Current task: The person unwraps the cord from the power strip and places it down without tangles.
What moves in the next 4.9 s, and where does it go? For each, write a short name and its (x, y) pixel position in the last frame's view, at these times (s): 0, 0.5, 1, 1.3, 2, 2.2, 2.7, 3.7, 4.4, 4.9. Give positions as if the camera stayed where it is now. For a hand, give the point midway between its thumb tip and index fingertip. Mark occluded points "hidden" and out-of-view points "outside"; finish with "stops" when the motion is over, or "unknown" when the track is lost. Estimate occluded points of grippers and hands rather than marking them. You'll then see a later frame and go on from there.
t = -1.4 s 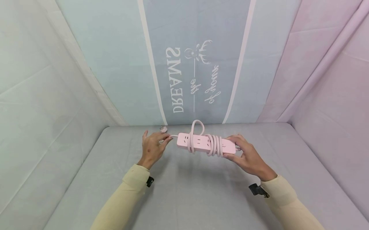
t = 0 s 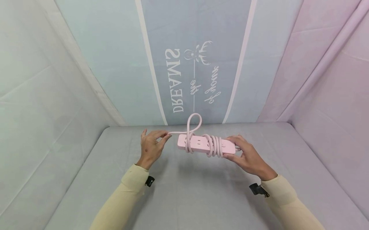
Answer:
left hand: (172, 135) (171, 136) (174, 138) (173, 140) (175, 147) (176, 148) (179, 152) (182, 157) (181, 159) (181, 160)

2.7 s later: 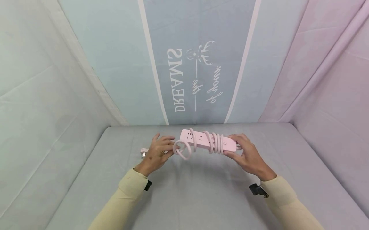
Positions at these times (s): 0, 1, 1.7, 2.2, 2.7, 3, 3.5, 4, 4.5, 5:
left hand: (180, 152) (183, 157) (182, 159) (182, 160) (181, 156) (182, 153) (183, 152) (186, 146) (187, 148) (185, 143)

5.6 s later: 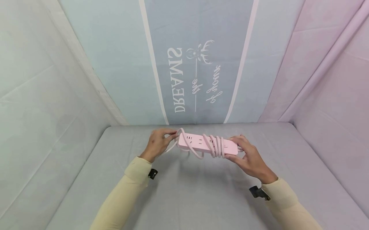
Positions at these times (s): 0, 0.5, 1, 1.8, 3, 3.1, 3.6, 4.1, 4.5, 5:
pink power strip with cord: (208, 144) (208, 144) (207, 144) (207, 142) (210, 137) stops
left hand: (180, 134) (178, 134) (178, 135) (177, 137) (176, 141) (176, 141) (178, 150) (179, 157) (184, 161) (182, 157)
right hand: (229, 151) (229, 150) (228, 151) (228, 148) (232, 144) (232, 145) (231, 145) (232, 145) (230, 146) (230, 148)

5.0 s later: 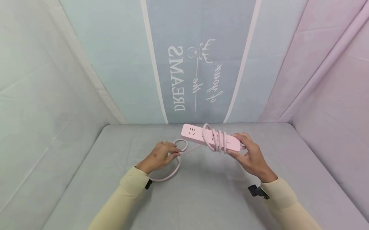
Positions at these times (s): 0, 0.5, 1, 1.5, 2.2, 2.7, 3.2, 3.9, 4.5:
left hand: (183, 156) (181, 148) (179, 146) (179, 145) (178, 144) (176, 142) (175, 140) (174, 137) (174, 137)

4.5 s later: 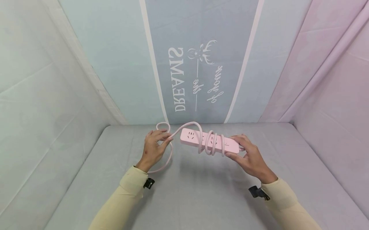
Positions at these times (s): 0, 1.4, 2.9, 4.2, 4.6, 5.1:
left hand: (174, 138) (173, 141) (175, 150) (175, 152) stops

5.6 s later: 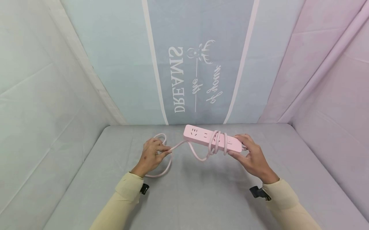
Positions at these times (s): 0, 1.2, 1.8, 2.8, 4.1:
left hand: (173, 152) (171, 148) (171, 147) (181, 147) (174, 142)

